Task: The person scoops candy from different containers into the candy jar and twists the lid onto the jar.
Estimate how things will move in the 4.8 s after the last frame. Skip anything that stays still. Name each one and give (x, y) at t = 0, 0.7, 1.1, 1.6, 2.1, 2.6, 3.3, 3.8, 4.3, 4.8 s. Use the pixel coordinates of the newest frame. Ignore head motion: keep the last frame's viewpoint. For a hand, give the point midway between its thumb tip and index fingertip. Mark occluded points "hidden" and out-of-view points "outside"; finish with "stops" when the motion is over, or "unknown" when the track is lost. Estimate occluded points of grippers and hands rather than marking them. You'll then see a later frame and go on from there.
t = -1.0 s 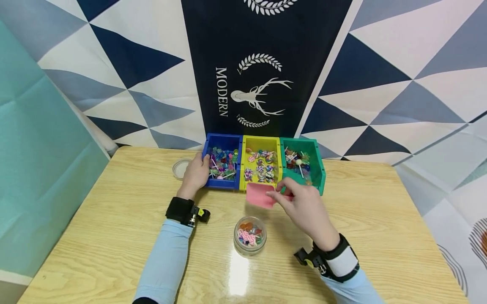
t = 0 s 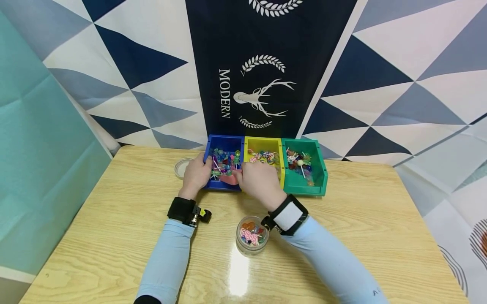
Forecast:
pink plastic scoop: (230, 178) (224, 175) (225, 175) (225, 173) (228, 170) (223, 171) (222, 166) (223, 164) (223, 163) (224, 159)
right hand: (248, 175) (240, 172) (240, 171) (240, 170) (244, 173) (242, 170) (236, 161) (234, 163) (237, 160) (243, 159)

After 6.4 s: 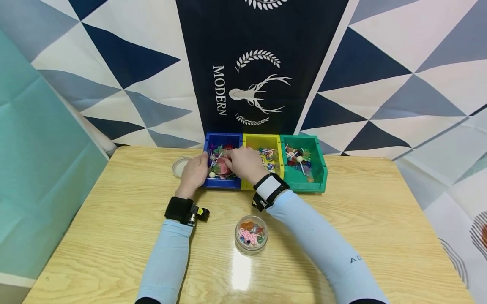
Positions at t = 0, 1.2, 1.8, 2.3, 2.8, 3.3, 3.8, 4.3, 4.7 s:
pink plastic scoop: (223, 165) (220, 162) (219, 162) (219, 159) (223, 155) (225, 155) (228, 154) (245, 176) (261, 211)
green and orange candies: hidden hidden hidden (217, 163) (219, 158) (222, 156) (223, 156) (238, 178) (255, 214)
right hand: (233, 160) (232, 160) (231, 159) (231, 158) (240, 154) (245, 154) (252, 155) (269, 174) (285, 206)

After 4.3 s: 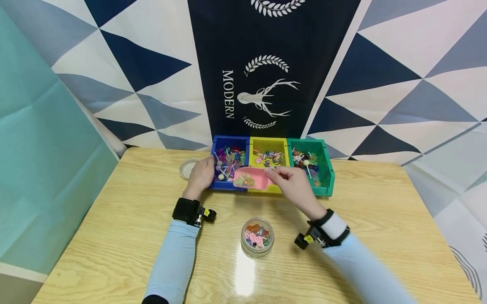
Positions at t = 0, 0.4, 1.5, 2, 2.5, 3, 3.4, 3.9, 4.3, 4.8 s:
pink plastic scoop: (252, 178) (268, 214) (271, 223) (267, 190) (245, 151) (238, 154) (233, 156) (233, 157) (230, 153) (232, 152)
green and orange candies: (245, 181) (261, 217) (257, 229) stops
right hand: (276, 177) (292, 209) (291, 223) (288, 191) (258, 153) (243, 148) (243, 154) (247, 152) (240, 150) (246, 149)

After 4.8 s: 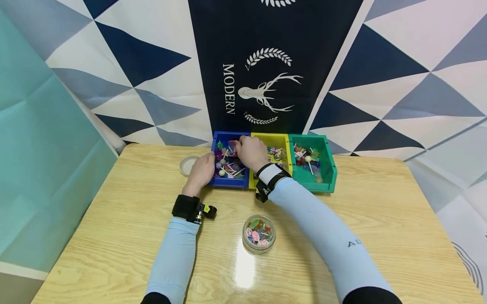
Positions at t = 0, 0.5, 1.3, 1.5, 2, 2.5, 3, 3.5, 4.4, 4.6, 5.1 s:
pink plastic scoop: (233, 149) (231, 149) (245, 144) (254, 150) (278, 183) (278, 202) (275, 219) (275, 222) stops
blue candies and lollipop: (229, 150) (229, 150) (244, 144) (255, 151) (277, 183) (277, 202) (275, 219) (274, 222) (270, 222) (266, 223) (255, 228)
right hand: (247, 146) (251, 147) (267, 146) (278, 152) (303, 183) (304, 197) (298, 212) (295, 216) (290, 220) stops

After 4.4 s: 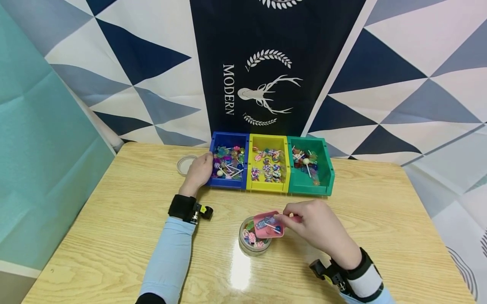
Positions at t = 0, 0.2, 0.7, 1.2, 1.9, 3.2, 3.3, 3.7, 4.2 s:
pink plastic scoop: (269, 225) (268, 225) (271, 224) (278, 198) (241, 170) (226, 155) stops
blue candies and lollipop: (267, 224) (263, 225) (252, 230) stops
right hand: (287, 222) (286, 223) (289, 221) (299, 199) (258, 174) (240, 156) (241, 156) (242, 154) (238, 154)

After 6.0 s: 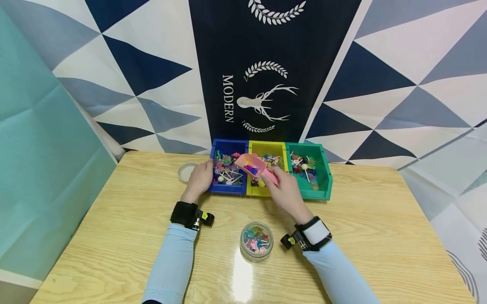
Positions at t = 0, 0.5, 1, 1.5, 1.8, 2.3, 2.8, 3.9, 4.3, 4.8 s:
pink plastic scoop: (252, 165) (265, 179) (268, 196) (275, 212) (275, 222) (273, 229) (272, 231) (274, 229) (276, 227) (280, 221)
yellow, magenta and blue candies: (250, 166) (263, 180) (268, 199) (276, 215) (276, 224) (274, 229) (265, 236) (259, 237) stops
right hand: (271, 174) (289, 188) (295, 195) (300, 206) (300, 215) (294, 221) (292, 222) (290, 224) (291, 222) (296, 215)

